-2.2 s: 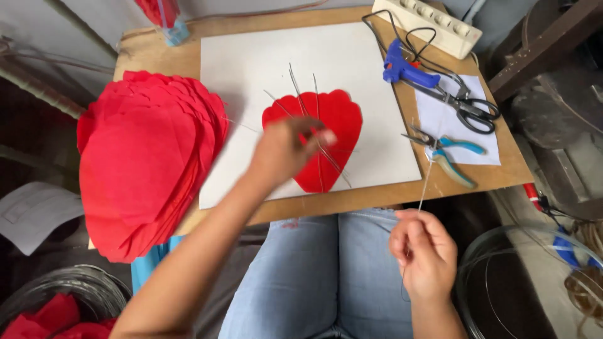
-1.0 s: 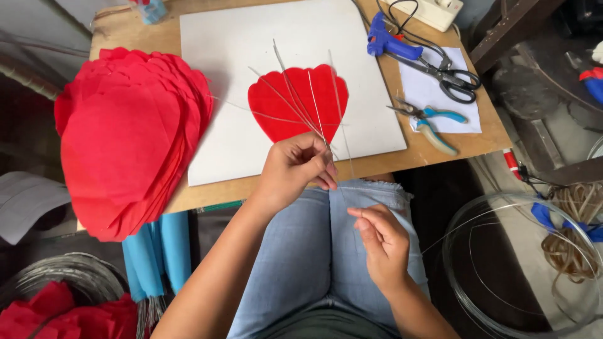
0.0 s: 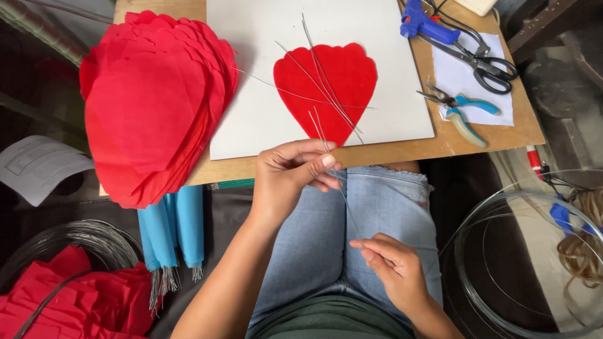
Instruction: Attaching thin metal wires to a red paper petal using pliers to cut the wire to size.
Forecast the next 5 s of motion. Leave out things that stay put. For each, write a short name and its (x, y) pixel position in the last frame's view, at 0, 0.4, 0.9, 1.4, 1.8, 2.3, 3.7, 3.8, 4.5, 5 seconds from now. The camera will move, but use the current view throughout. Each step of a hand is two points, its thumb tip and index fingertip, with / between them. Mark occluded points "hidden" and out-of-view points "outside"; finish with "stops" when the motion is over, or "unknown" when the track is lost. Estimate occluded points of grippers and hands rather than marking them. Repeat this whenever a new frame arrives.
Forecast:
long thin metal wire: (356, 231) (358, 232) (359, 235) (367, 237) (383, 232) (393, 233) (386, 226) (386, 227) (391, 228) (386, 229)
short thin metal wire: (334, 171) (347, 192) (347, 196) (353, 203) (378, 211) (388, 214) (372, 195) (371, 195) (387, 164) (357, 154)
left hand: (331, 159)/(334, 147) (337, 166)/(343, 152) (339, 170)/(343, 155) (348, 181)/(346, 166) (377, 193)/(378, 171) (392, 196)/(392, 177) (368, 171)/(365, 153) (368, 171)/(365, 152) (387, 221)/(387, 218) (380, 210)/(378, 208)
right hand: (365, 251)/(353, 243) (369, 261)/(357, 254) (368, 264)/(359, 255) (377, 255)/(368, 233) (399, 181)/(402, 160) (396, 158)/(394, 162) (374, 204)/(375, 201) (372, 203)/(375, 202) (384, 188)/(388, 188) (384, 186)/(386, 170)

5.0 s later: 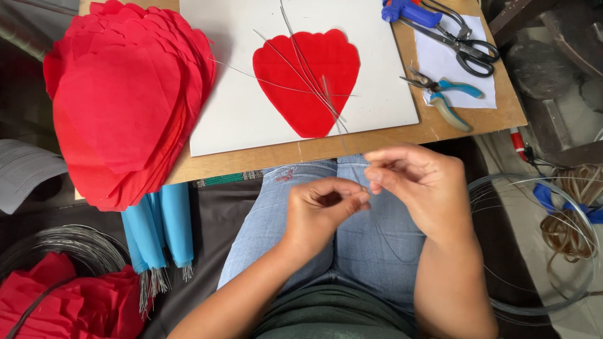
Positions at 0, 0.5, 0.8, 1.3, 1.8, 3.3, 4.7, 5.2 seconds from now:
blue-handled pliers: (437, 91) (437, 91) (437, 91) (437, 91) (437, 91) (438, 82) (408, 252) (405, 260)
long thin metal wire: (373, 217) (346, 193) (348, 199) (346, 198) (342, 193) (453, 188) (484, 205) (478, 221)
short thin metal wire: (341, 141) (309, 115) (335, 105) (332, 101) (286, 108) (409, 180) (412, 192) (398, 216)
left hand: (366, 198)/(364, 195) (343, 168)/(337, 163) (344, 171)/(337, 157) (357, 207)/(354, 202) (338, 183)/(333, 182) (346, 208)/(350, 213) (393, 243)/(398, 255) (404, 271)/(401, 280)
right hand: (370, 173)/(370, 157) (348, 197)/(347, 198) (347, 196)/(345, 193) (342, 175)/(342, 171) (343, 195)/(343, 194) (436, 115)/(460, 107) (424, 278)/(409, 268) (390, 282)/(387, 275)

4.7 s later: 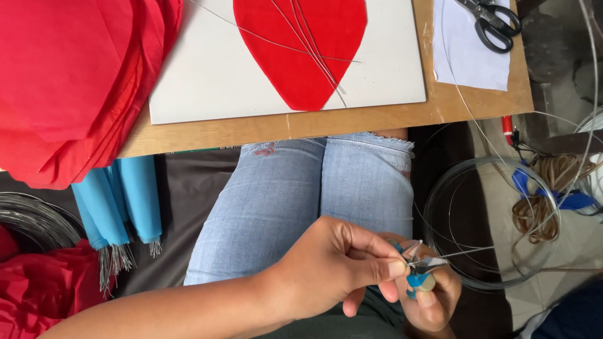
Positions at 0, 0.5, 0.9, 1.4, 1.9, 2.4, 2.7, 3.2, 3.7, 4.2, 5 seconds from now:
blue-handled pliers: (417, 271) (411, 278) (415, 270) (381, 237) (401, 236) (422, 240) (388, 239) (388, 262) (371, 290) (565, 84) (477, 56)
long thin metal wire: (528, 235) (511, 248) (509, 242) (438, 198) (461, 217) (484, 224) (485, 225) (509, 222) (480, 210) (428, 194) (461, 187)
short thin metal wire: (481, 250) (448, 272) (447, 257) (435, 215) (427, 203) (271, 61) (257, 38) stops
short thin metal wire: hidden hidden hidden hidden (420, 203) (269, 65) (255, 44) stops
left hand: (406, 266)/(408, 278) (413, 294)/(408, 305) (413, 283)/(408, 296) (373, 230)/(371, 238) (391, 233)/(390, 241) (327, 132)/(340, 138) (394, 155)/(397, 132) (418, 244)/(429, 258) (392, 249)/(396, 250) (344, 232)/(350, 238) (256, 198)/(273, 191)
right hand: (424, 289)/(408, 277) (387, 292)/(382, 279) (377, 268)/(374, 261) (357, 235)/(357, 225) (377, 231)/(378, 246) (392, 235)/(389, 234) (361, 238)/(363, 236) (360, 260)/(356, 247) (356, 304)/(362, 260) (551, 100)/(560, 82) (555, 227)/(508, 151)

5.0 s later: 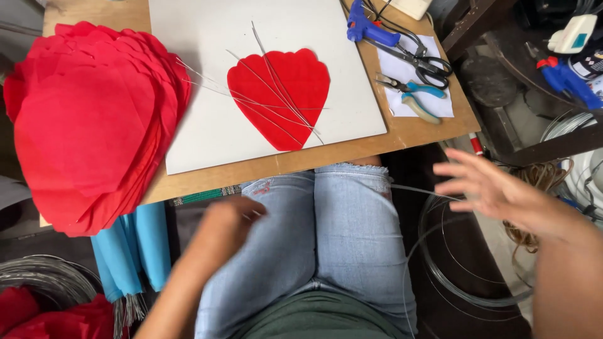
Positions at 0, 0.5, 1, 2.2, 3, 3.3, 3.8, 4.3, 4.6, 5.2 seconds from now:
long thin metal wire: (410, 188) (402, 204) (301, 209) (292, 194) (298, 166) (302, 160) (301, 167) (305, 173) stops
left hand: (252, 224)/(265, 216) (200, 197)/(210, 198) (183, 158)/(193, 157) (268, 155)/(280, 156) (278, 129)/(280, 127) (285, 122)/(282, 113) (291, 137)/(288, 119) (297, 147)/(295, 124) (302, 149)/(299, 124) (309, 159)/(302, 131)

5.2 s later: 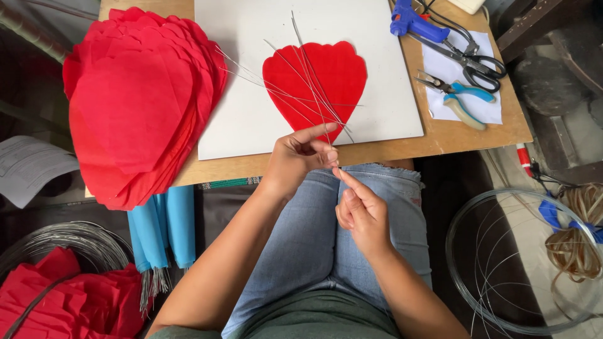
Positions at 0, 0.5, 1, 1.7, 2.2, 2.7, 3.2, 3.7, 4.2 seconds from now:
long thin metal wire: (336, 166) (347, 168) (337, 184) (336, 187) (335, 191) (339, 193) (355, 204) stops
left hand: (340, 157)/(336, 127) (350, 168)/(346, 140) (332, 149)/(327, 132) (303, 119)/(302, 102) (284, 99)/(284, 83) (284, 94)/(282, 77) (345, 183)/(356, 165) (358, 196)/(361, 176) (347, 188)/(355, 175)
right hand: (348, 190)/(339, 167) (349, 187)/(342, 172) (348, 205)/(335, 196) (358, 235)/(348, 221) (360, 247)/(351, 231) (361, 245)/(354, 228) (366, 239)/(358, 222) (364, 232)/(354, 216) (362, 232)/(353, 221)

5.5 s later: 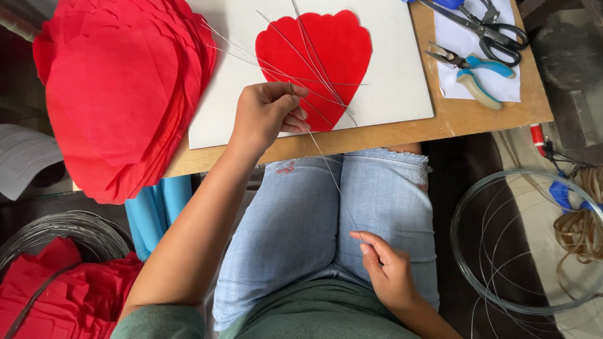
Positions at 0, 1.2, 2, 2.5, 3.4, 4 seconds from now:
long thin metal wire: (339, 191) (435, 152) (374, 174) (361, 200) (374, 185) (371, 191)
short thin metal wire: (269, 72) (303, 30) (372, 99) (346, 125) (361, 137) (353, 141)
left hand: (293, 99)/(306, 96) (289, 37)/(288, 49) (354, 132)/(356, 129) (341, 128)/(341, 127) (345, 144)/(349, 147) (342, 150)/(341, 157)
right hand: (364, 248)/(352, 235) (434, 181)/(426, 166) (384, 201)/(374, 188) (370, 227)/(359, 211) (374, 208)/(372, 205) (374, 211)/(367, 211)

